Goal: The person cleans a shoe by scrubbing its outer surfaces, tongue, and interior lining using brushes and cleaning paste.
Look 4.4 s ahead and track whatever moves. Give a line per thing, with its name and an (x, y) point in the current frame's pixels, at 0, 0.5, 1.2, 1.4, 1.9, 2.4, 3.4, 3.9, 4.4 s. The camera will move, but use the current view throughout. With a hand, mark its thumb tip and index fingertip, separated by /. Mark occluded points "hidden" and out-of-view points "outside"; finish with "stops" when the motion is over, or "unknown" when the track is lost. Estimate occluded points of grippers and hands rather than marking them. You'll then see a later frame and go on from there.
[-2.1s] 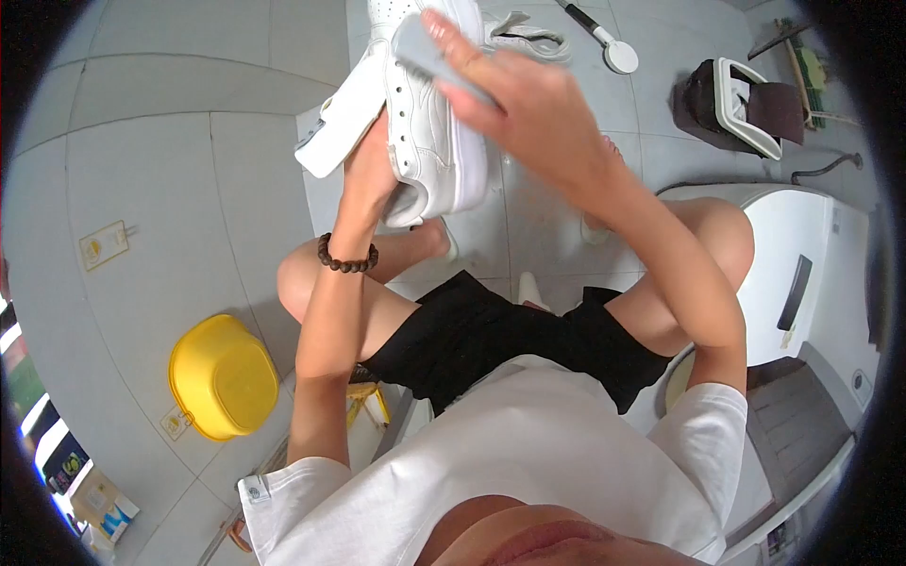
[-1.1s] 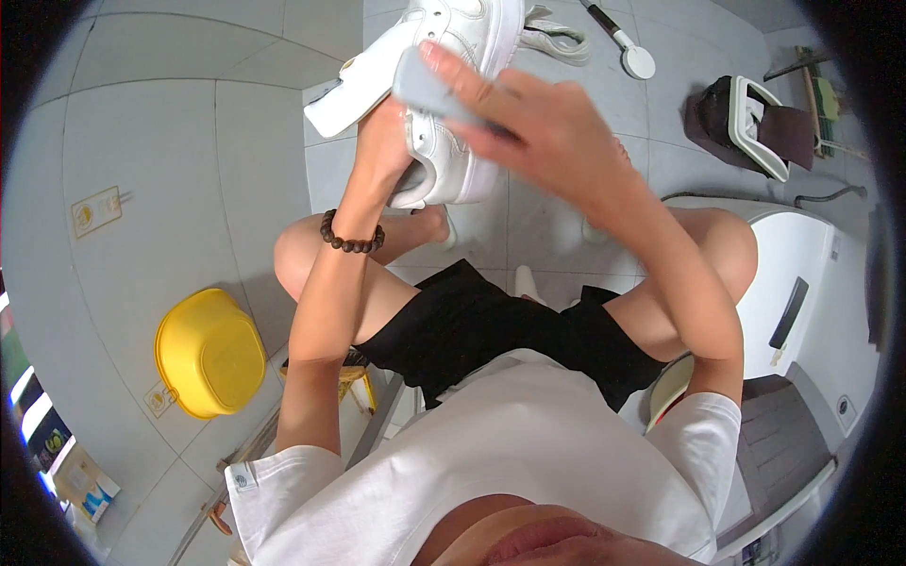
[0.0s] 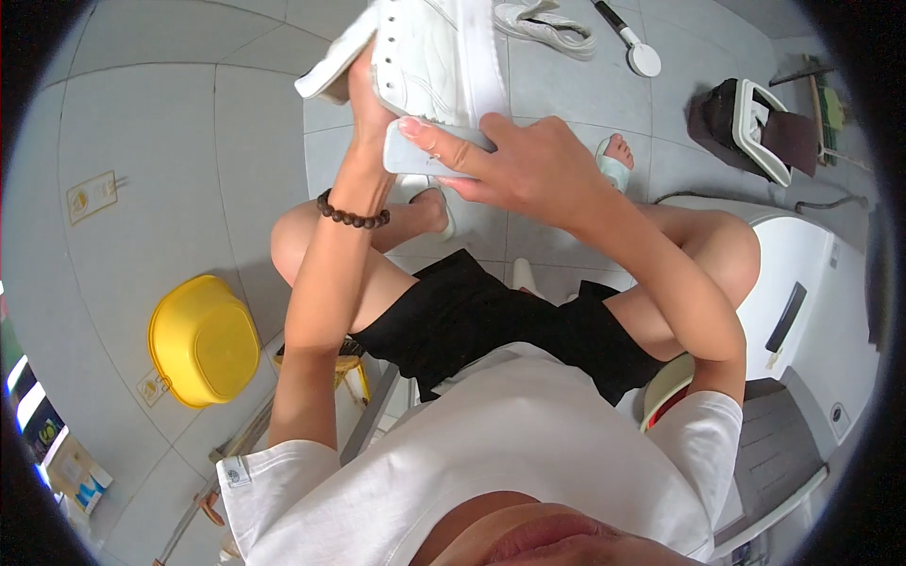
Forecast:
white sneaker: (432, 59) (458, 82) (464, 96) (470, 92) (447, 96) (474, 97) (484, 98) (465, 77) (450, 99)
grey scrub brush: (425, 150) (489, 41) (468, 52) (477, 29) (457, 66) (480, 34) (537, 26) (523, 19) (516, 28)
left hand: (408, 37)/(425, 23) (364, 33)/(406, 9) (392, 27)/(444, 10) (385, 28)/(442, 6) (367, 21)/outside (402, 29)/(453, 14) (422, 32)/(477, 22) (444, 38)/(461, 28) (366, 56)/(444, 37)
right hand: (460, 182)/(405, 138) (496, 84)/outside (487, 91)/(455, 22) (496, 72)/outside (479, 104)/(445, 44) (507, 68)/outside (523, 34)/outside (530, 46)/outside (525, 62)/outside

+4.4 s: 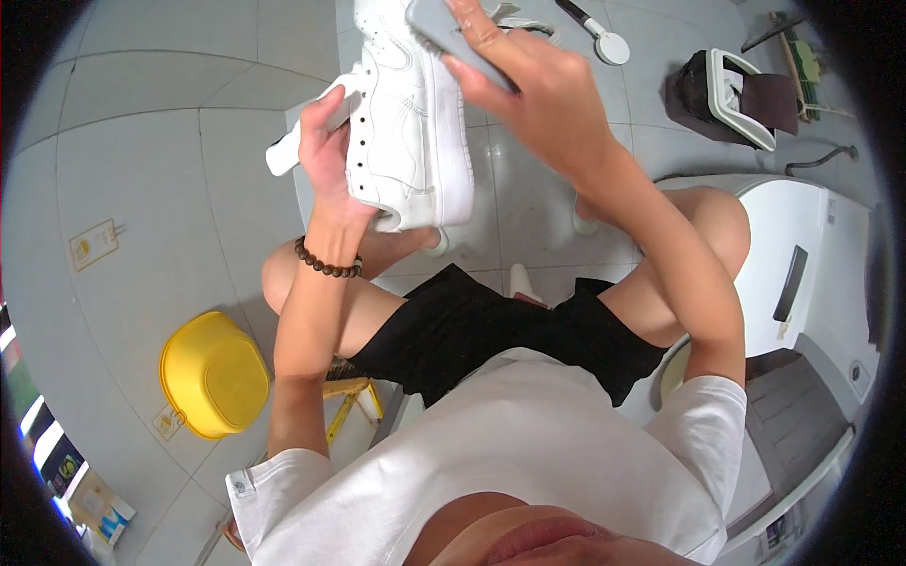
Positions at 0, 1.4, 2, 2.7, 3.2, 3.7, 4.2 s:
white sneaker: (403, 120) (401, 104) (402, 108) (388, 110) (374, 133) (338, 123) (351, 129)
grey scrub brush: (453, 40) hidden (519, 30) (498, 29) (482, 29) (495, 46) (491, 42)
left hand: (319, 92)/(389, 61) (426, 108)/(418, 82) (398, 85)/(405, 67) (428, 126)/(416, 92) (416, 192)/(420, 128) (379, 131)/(362, 91) (387, 152)/(368, 113)
right hand: (469, 71)/(467, 2) (499, 25)/(543, 16) (488, 38)/(524, 29) (512, 31)/(541, 24) (497, 53)/(529, 23) (487, 62)/(521, 54) (488, 61)/(521, 63)

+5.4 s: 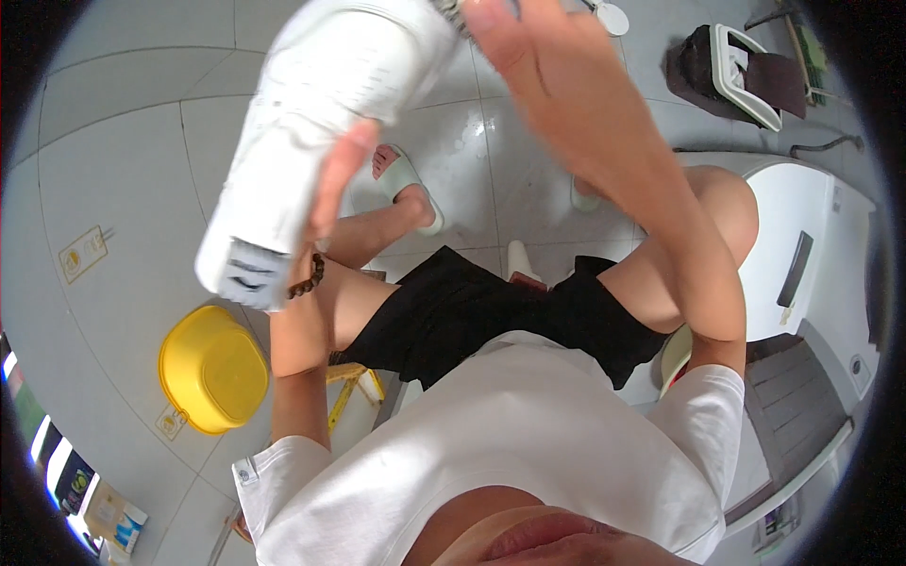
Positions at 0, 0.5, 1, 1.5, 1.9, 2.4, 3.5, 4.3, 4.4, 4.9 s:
white sneaker: (319, 120) (318, 118) (357, 132) (324, 119) (334, 118) (321, 102) (334, 86) (365, 99) (366, 92) (374, 111)
grey scrub brush: (460, 11) (462, 12) (476, 8) (461, 18) (474, 17) (451, 15) (468, 10) outside outside outside
left hand: (389, 179)/(367, 104) (371, 169)/(358, 109) (393, 186)/(401, 136) (370, 156)/(349, 103) (380, 152)/(362, 104) (358, 125)/(347, 87) (343, 104)/(346, 74) (351, 147)/(361, 79) (349, 139)/(361, 75) (362, 168)/(350, 91)
right hand: (478, 14)/(513, 17) (471, 26)/(509, 24) (480, 25)/(516, 8) (484, 48)/(493, 14) (499, 44)/(501, 7) (490, 56)/(461, 12) (460, 38)/(508, 37) outside outside (498, 2)/outside

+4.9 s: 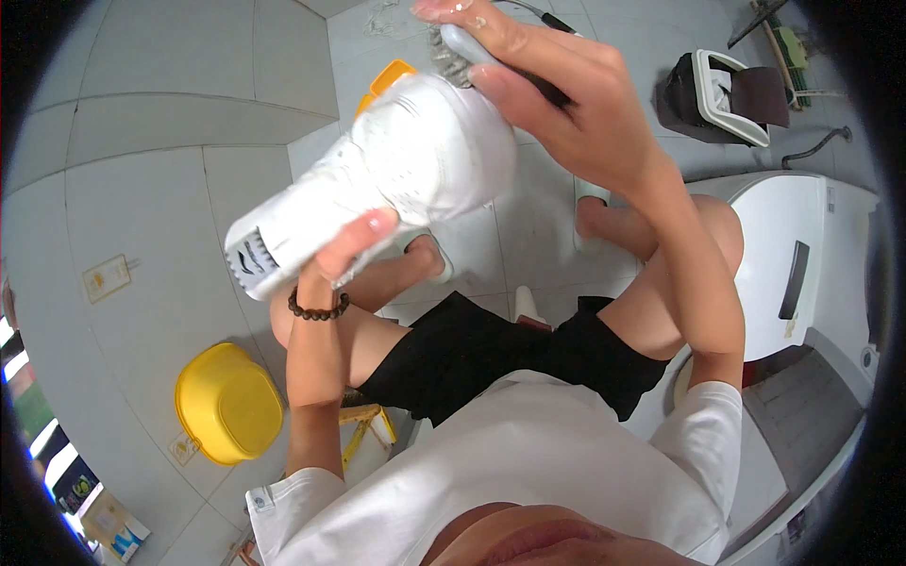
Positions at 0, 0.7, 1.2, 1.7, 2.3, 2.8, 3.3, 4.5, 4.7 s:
white sneaker: (389, 170) (346, 179) (351, 186) (357, 199) (351, 194) (352, 194) (347, 210) (337, 164) (345, 163)
grey scrub brush: (474, 59) (467, 113) (479, 92) (471, 97) (469, 86) (456, 79) (442, 98) (392, 130) (386, 188)
left hand: (380, 220)/(368, 150) (395, 241)/(358, 153) (428, 240)/(408, 197) (380, 233)/(365, 203) (410, 245)/(392, 195) (418, 247)/(398, 204) (420, 230)/(398, 194) (399, 193)/(377, 137) (407, 166)/(378, 117)
right hand: (484, 81)/(437, 22) (474, 136)/(423, 89) (490, 116)/(454, 65) (474, 127)/(437, 82) (480, 106)/(438, 56) (469, 105)/(436, 45) (449, 122)/(415, 48) (413, 147)/(380, 82) (407, 207)/(358, 166)

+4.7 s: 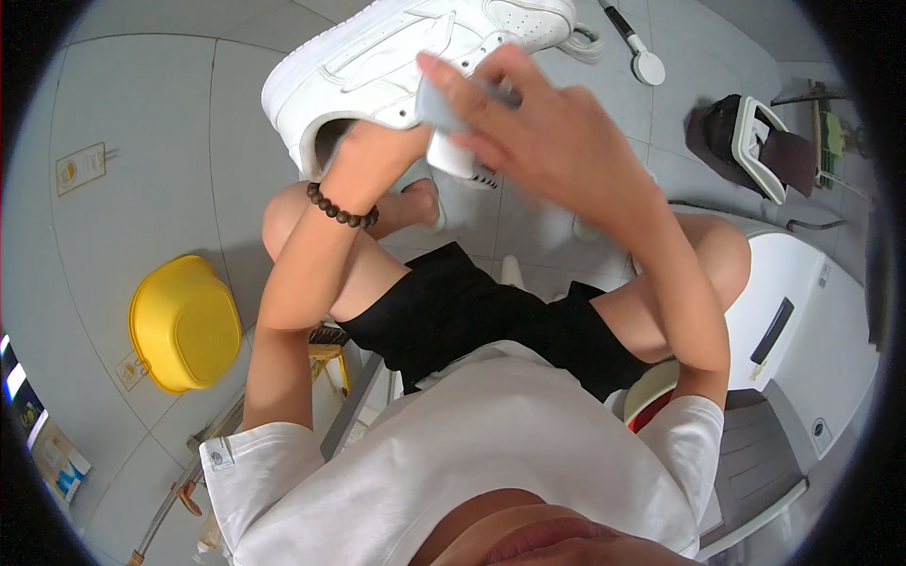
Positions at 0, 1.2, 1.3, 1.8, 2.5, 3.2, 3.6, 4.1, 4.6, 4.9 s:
white sneaker: (396, 71) (421, 63) (422, 59) (460, 65) (451, 83) (427, 74) (456, 85) (483, 87) (508, 91) (504, 97)
grey scrub brush: (453, 105) (507, 31) (474, 57) (623, 48) (596, 124) (554, 83) (562, 120) (570, 126) (577, 176) (579, 208)
left hand: (469, 93)/(447, 35) (465, 111)/(459, 42) (471, 110)/(471, 49) (480, 17)/(483, 27) (378, 11)/outside outside outside (378, 26)/(406, 11) (407, 22)/outside outside
right hand: (466, 134)/(432, 70) (496, 77)/(483, 3) (484, 93)/(469, 20) outside (532, 16)/(515, 77) (483, 58)/(488, 59) (508, 38)/(513, 68) (520, 50)/(516, 40) (547, 34)/(517, 26) (547, 34)/(507, 35)

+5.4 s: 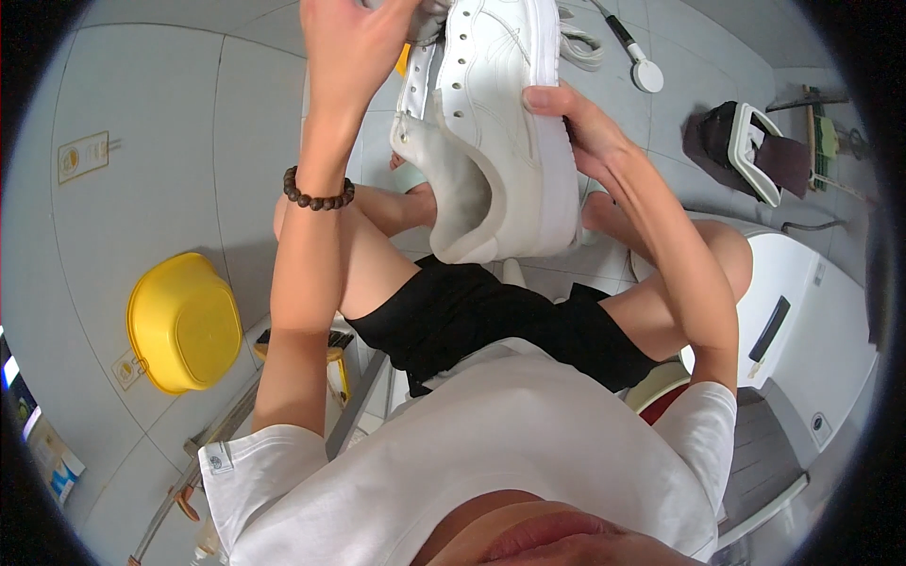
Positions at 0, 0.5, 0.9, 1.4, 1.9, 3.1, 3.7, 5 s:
white sneaker: (488, 120) (508, 101) (451, 78) (500, 121) (524, 113) (553, 107) (509, 96) (507, 96)
grey scrub brush: (589, 158) (587, 114) (583, 80) (615, 128) (622, 96) (642, 111) (566, 46) (540, 45)
left hand: outside outside (449, 7)/(462, 13) (517, 101)/(515, 94) (542, 80)/(511, 12) (534, 36)/(541, 57) (513, 16)/(517, 32) (492, 10)/(505, 45)
right hand: (517, 96)/(498, 77) (548, 47)/(506, 57) (528, 51)/(528, 62) (568, 25)/(573, 33) (602, 5)/(608, 25) (611, 7)/(616, 24) (559, 36)/(590, 21) (530, 52)/(580, 53)

